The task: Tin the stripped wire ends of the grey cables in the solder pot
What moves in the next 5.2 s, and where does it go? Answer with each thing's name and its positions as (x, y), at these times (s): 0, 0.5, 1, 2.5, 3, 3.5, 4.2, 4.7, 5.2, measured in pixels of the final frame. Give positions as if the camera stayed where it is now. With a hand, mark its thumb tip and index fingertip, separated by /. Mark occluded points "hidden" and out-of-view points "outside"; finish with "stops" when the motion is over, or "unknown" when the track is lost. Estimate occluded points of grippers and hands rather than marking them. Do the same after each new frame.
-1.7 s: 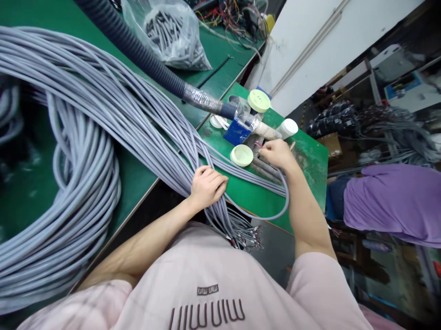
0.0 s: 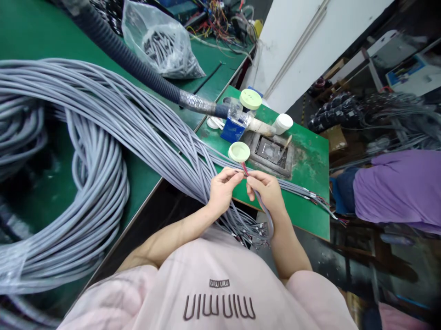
grey cable with stripped wire ends: (264, 207) (256, 210) (256, 218) (249, 212) (295, 201) (283, 168) (293, 164) (278, 160) (281, 166)
left hand: (242, 173)/(242, 176) (252, 183)/(258, 183) (260, 199)/(258, 205) (247, 186)/(246, 189) (234, 174)/(235, 169) (225, 174)/(228, 170) stops
right hand: (247, 179)/(245, 182) (253, 190)/(257, 173) (254, 181)/(254, 184) (257, 184)/(255, 181) (269, 167)/(264, 159) (256, 137)/(251, 140) (274, 134)/(271, 136) (289, 134)/(286, 141) (289, 137)/(285, 139)

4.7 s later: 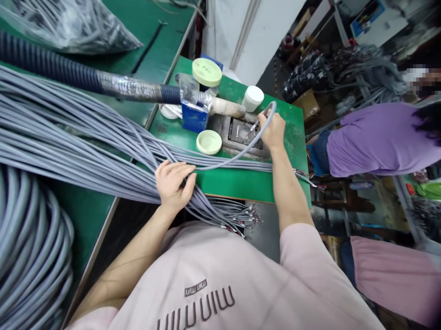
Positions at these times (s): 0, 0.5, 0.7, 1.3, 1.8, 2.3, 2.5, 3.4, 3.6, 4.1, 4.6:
grey cable with stripped wire ends: (253, 142) (256, 150) (288, 192) (252, 215) (240, 215) (236, 205) (234, 204) (238, 190) (238, 190) (237, 190) (243, 184)
left hand: (194, 175)/(195, 169) (194, 175)/(196, 169) (195, 174)/(197, 169) (237, 202)/(239, 199) (232, 197)/(226, 204) (232, 199)/(226, 200) (227, 194)/(223, 194) (227, 190)/(223, 194) (229, 190)/(225, 190) (228, 188)/(224, 189) (231, 187)/(229, 187)
right hand: (259, 111)/(258, 120) (260, 114)/(256, 117) (266, 152)/(260, 147) (246, 222)/(246, 215) (246, 220)/(238, 222) (228, 208)/(232, 219) (227, 208)/(232, 219) (230, 189)/(233, 197) (229, 190)/(233, 196) (228, 190)/(232, 196) (232, 181)/(235, 188)

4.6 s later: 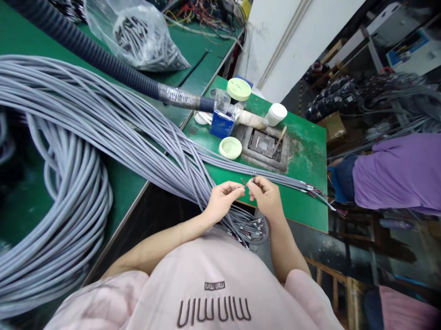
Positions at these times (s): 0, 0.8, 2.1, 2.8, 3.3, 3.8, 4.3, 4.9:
grey cable with stripped wire ends: (257, 191) (285, 193) (295, 217) (287, 181) hidden hidden hidden hidden
grey cable with stripped wire ends: hidden hidden hidden hidden hidden (255, 208) (247, 211) (247, 211)
left hand: (246, 189)/(243, 190) (230, 180)/(232, 178) (230, 180)/(233, 179) (248, 178)/(249, 174) (258, 180)/(256, 179) (248, 201)/(248, 195) (244, 192)/(241, 190) (244, 187)/(240, 190)
right hand: (248, 184)/(249, 191) (271, 148)/(276, 151) (282, 166)/(286, 177) (301, 236)/(299, 243) (295, 194)/(285, 181) (252, 213)/(241, 212) (245, 217)/(234, 216) (244, 217)/(234, 216)

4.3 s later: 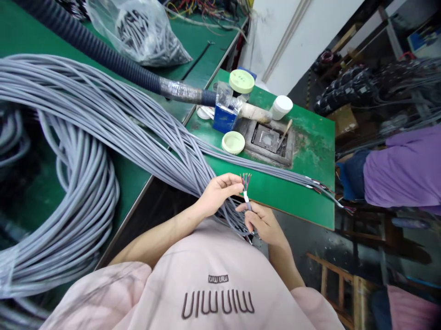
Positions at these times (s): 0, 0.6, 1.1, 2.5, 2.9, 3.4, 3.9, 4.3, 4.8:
grey cable with stripped wire ends: (249, 205) (248, 205) (247, 206) (264, 196) (264, 188) (259, 189) (257, 184) (273, 180) (278, 175)
left hand: (245, 186)/(243, 184) (245, 181)/(242, 184) (243, 182)/(241, 186) (256, 188)/(252, 188) (251, 181)/(248, 182) (226, 175)/(228, 175) (225, 177)/(227, 177) stops
right hand: (246, 211)/(236, 211) (246, 211)/(236, 211) (244, 212)/(235, 213) (256, 191)/(252, 185) (253, 180)/(251, 184) (243, 141)/(247, 147) (237, 140)/(239, 144) (262, 134)/(264, 139) (274, 136)/(275, 139)

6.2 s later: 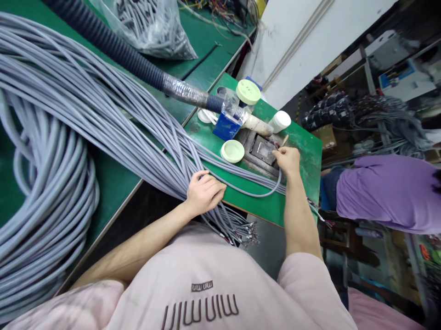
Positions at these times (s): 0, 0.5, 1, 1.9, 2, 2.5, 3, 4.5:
grey cable with stripped wire ends: (272, 191) (272, 218) (254, 203) (258, 198) (257, 197) (257, 210) (286, 204) (276, 173)
left hand: (222, 188)/(226, 189) (251, 197)/(248, 183) (247, 181)/(247, 186) (263, 202)/(262, 200) (263, 202)/(262, 199) (249, 187)/(251, 186) (234, 186)/(235, 181) (227, 189)/(232, 180)
right hand: (274, 152)/(275, 158) (260, 183)/(263, 193) (249, 205)/(247, 214) (249, 181)/(255, 183) (252, 180)/(255, 184) (263, 192)/(258, 184) (274, 167)/(265, 157) (285, 141)/(279, 142)

